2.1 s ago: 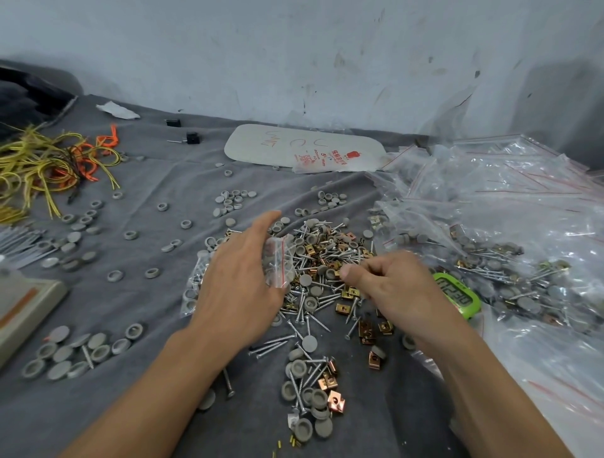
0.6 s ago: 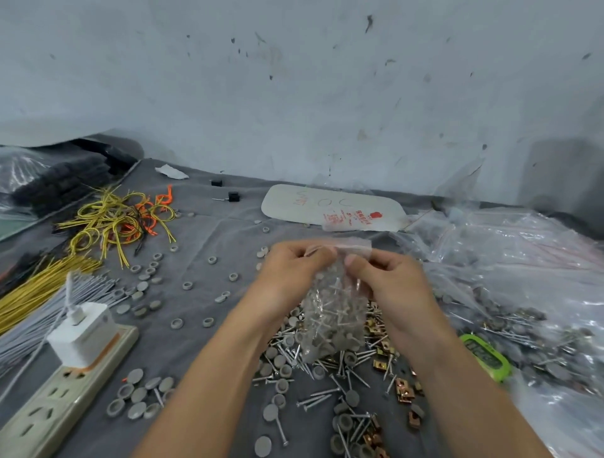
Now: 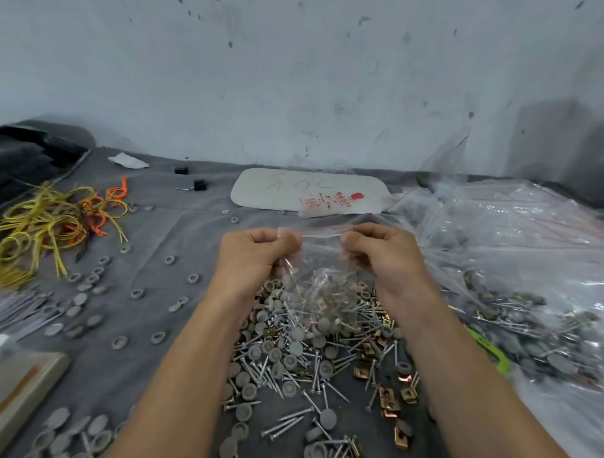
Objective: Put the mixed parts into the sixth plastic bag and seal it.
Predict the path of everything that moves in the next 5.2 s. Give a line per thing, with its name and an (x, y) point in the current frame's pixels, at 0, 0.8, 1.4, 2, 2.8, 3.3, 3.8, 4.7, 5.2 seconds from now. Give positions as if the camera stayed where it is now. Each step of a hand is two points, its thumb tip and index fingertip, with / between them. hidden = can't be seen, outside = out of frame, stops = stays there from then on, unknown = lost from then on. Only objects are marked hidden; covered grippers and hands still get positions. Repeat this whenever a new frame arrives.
clear zip bag with red seal line: (319, 279) (315, 270) (318, 271) (305, 249) (333, 225) (336, 223) (332, 231) (333, 232) (326, 238)
left hand: (303, 239)/(298, 245) (308, 235)/(306, 238) (319, 233)/(323, 238) (286, 210)/(293, 210) (311, 261)/(313, 255) (302, 242)/(316, 257) (299, 284)/(310, 262) (295, 292)/(314, 260) (311, 281)/(317, 261)
right hand: (336, 243)/(339, 235) (329, 235)/(330, 237) (322, 234)/(324, 237) (292, 273)/(310, 210) (316, 257)/(320, 236) (321, 259)/(323, 252) (325, 265)/(315, 256) (329, 265)/(326, 269) (329, 262)/(322, 264)

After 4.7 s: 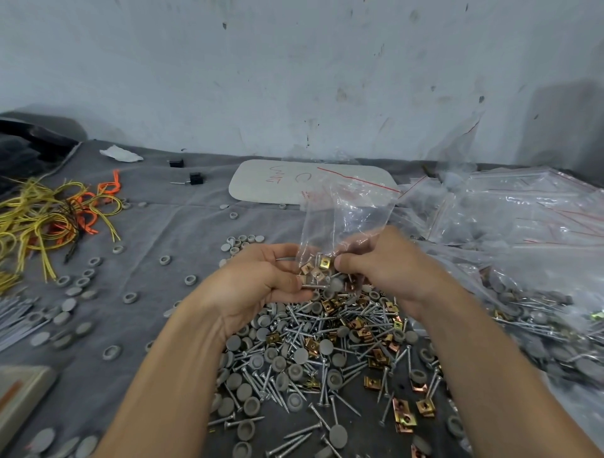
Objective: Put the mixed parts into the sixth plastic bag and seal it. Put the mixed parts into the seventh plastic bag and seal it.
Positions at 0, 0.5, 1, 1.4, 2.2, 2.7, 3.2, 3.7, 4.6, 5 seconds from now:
clear zip bag with red seal line: (340, 229) (333, 235) (331, 228) (334, 220) (336, 224) (351, 230) outside (539, 267) (506, 269) (498, 260)
left hand: (299, 295)/(320, 258) (317, 282)/(323, 260) (308, 281)/(309, 249) (298, 282)/(317, 245) (289, 292)/(321, 251) (341, 273)/(345, 258) outside/(597, 243) (526, 299)/(526, 250) (484, 301)/(499, 243) (482, 281)/(492, 235)
right hand: (335, 264)/(333, 269) (336, 261)/(328, 263) (332, 269)/(321, 267) (341, 258)/(334, 261) (340, 278)/(329, 258) (360, 273)/(353, 271) outside (541, 293)/(550, 247) (503, 293)/(513, 243) (512, 268)/(505, 241)

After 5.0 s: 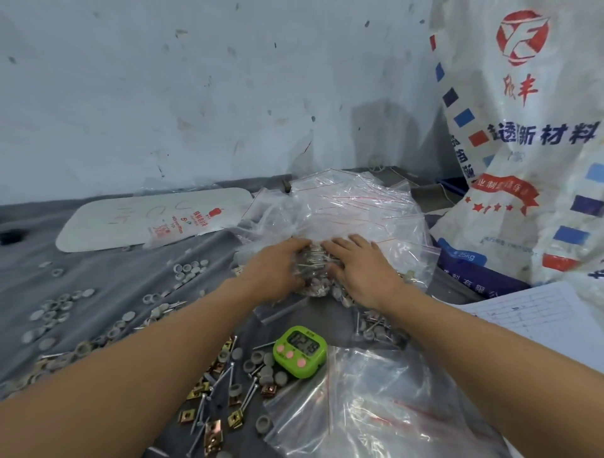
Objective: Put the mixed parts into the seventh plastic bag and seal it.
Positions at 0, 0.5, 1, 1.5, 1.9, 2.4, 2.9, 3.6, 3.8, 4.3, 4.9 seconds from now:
clear zip bag with red seal line: (317, 260) (345, 260) stops
clear zip bag with red seal line: hidden hidden (360, 413) (307, 407) outside outside outside outside outside outside outside
left hand: (307, 281)/(311, 238) (237, 304)/(250, 272) (282, 407)/(290, 368) outside/(291, 388) outside/(190, 449) outside outside outside outside/(60, 453) outside/(39, 444) outside/(43, 448)
right hand: (328, 264)/(323, 241) (358, 347)/(350, 322) (385, 380)/(383, 409) (306, 418)/(309, 418) outside outside outside outside outside outside outside

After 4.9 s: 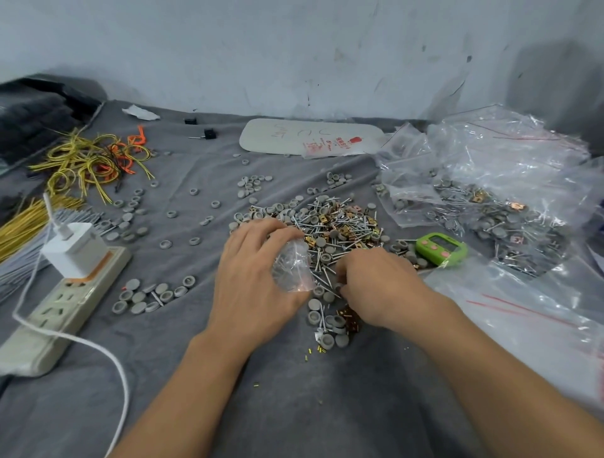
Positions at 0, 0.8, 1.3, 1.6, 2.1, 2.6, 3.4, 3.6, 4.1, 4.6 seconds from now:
clear zip bag with red seal line: (293, 266) (289, 264) (287, 264) (287, 263) (286, 262) (284, 263) (279, 246) (264, 241) (287, 254) (282, 261)
left hand: (305, 281)/(298, 234) (291, 273)/(293, 230) (290, 278)/(293, 231) (293, 277)/(291, 230) (293, 276)/(289, 229) (287, 280)/(287, 229) (299, 250)/(280, 216) (296, 244)/(255, 203) (293, 265)/(288, 226) (301, 263)/(298, 233)
right hand: (348, 283)/(343, 282) (337, 280)/(337, 282) (340, 278)/(335, 274) (338, 271)/(333, 268) (333, 273)/(331, 270) (330, 274)/(319, 262) (330, 245)/(318, 245) (324, 275)/(333, 270) (340, 249)/(341, 251) (285, 264)/(273, 266)

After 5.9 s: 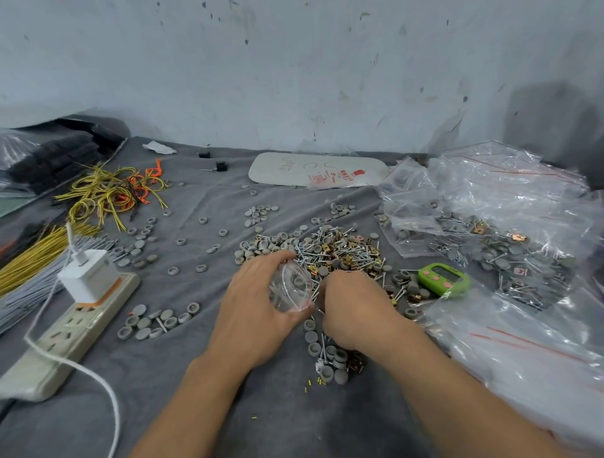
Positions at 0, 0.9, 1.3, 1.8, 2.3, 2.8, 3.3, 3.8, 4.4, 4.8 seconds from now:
clear zip bag with red seal line: (290, 288) (276, 276) (243, 275) (212, 265) (258, 265) (290, 295) (286, 286) (285, 294) (273, 275) (279, 277)
left hand: (313, 306)/(296, 255) (300, 288)/(274, 234) (220, 241)/(245, 237) (177, 231)/(219, 222) (278, 272)/(260, 227) (301, 305)/(298, 249) (301, 304)/(290, 266) (296, 311)/(298, 272) (287, 280)/(278, 241) (269, 299)/(279, 236)
right hand: (327, 310)/(326, 298) (322, 265)/(313, 262) (315, 310)/(322, 308) (303, 320)/(312, 318) (314, 311)/(309, 309) (331, 321)/(331, 325) (332, 316)/(326, 318) (295, 281)/(291, 287) (309, 326)/(302, 317) (351, 287)/(332, 287)

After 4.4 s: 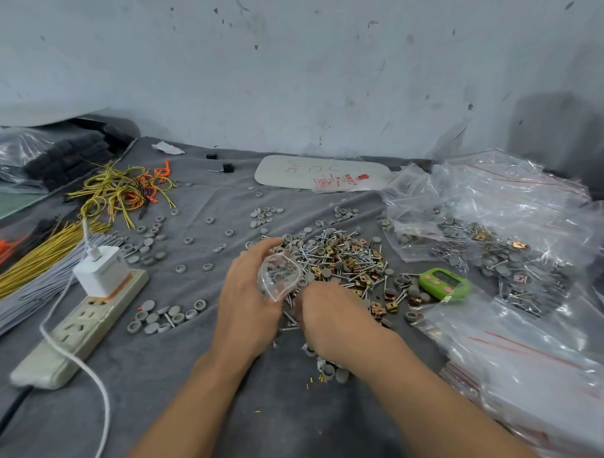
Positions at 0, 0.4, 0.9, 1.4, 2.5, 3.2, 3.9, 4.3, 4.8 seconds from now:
clear zip bag with red seal line: (278, 276) (284, 277) (284, 285) (287, 279) (285, 275) (300, 296) (295, 290) (295, 284) (300, 287)
left hand: (292, 281)/(284, 242) (273, 299)/(285, 238) (294, 306)/(293, 241) (301, 294)/(285, 236) (306, 285)/(287, 235) (321, 305)/(313, 248) (317, 301)/(306, 247) (310, 290)/(300, 244) (308, 296)/(303, 246)
right hand: (312, 326)/(305, 317) (353, 289)/(336, 289) (285, 284)/(273, 280) (335, 304)/(323, 300) (346, 343)/(334, 345) (310, 290)/(303, 286) (309, 278)/(307, 273) (342, 345)/(332, 344) (334, 311)/(328, 315)

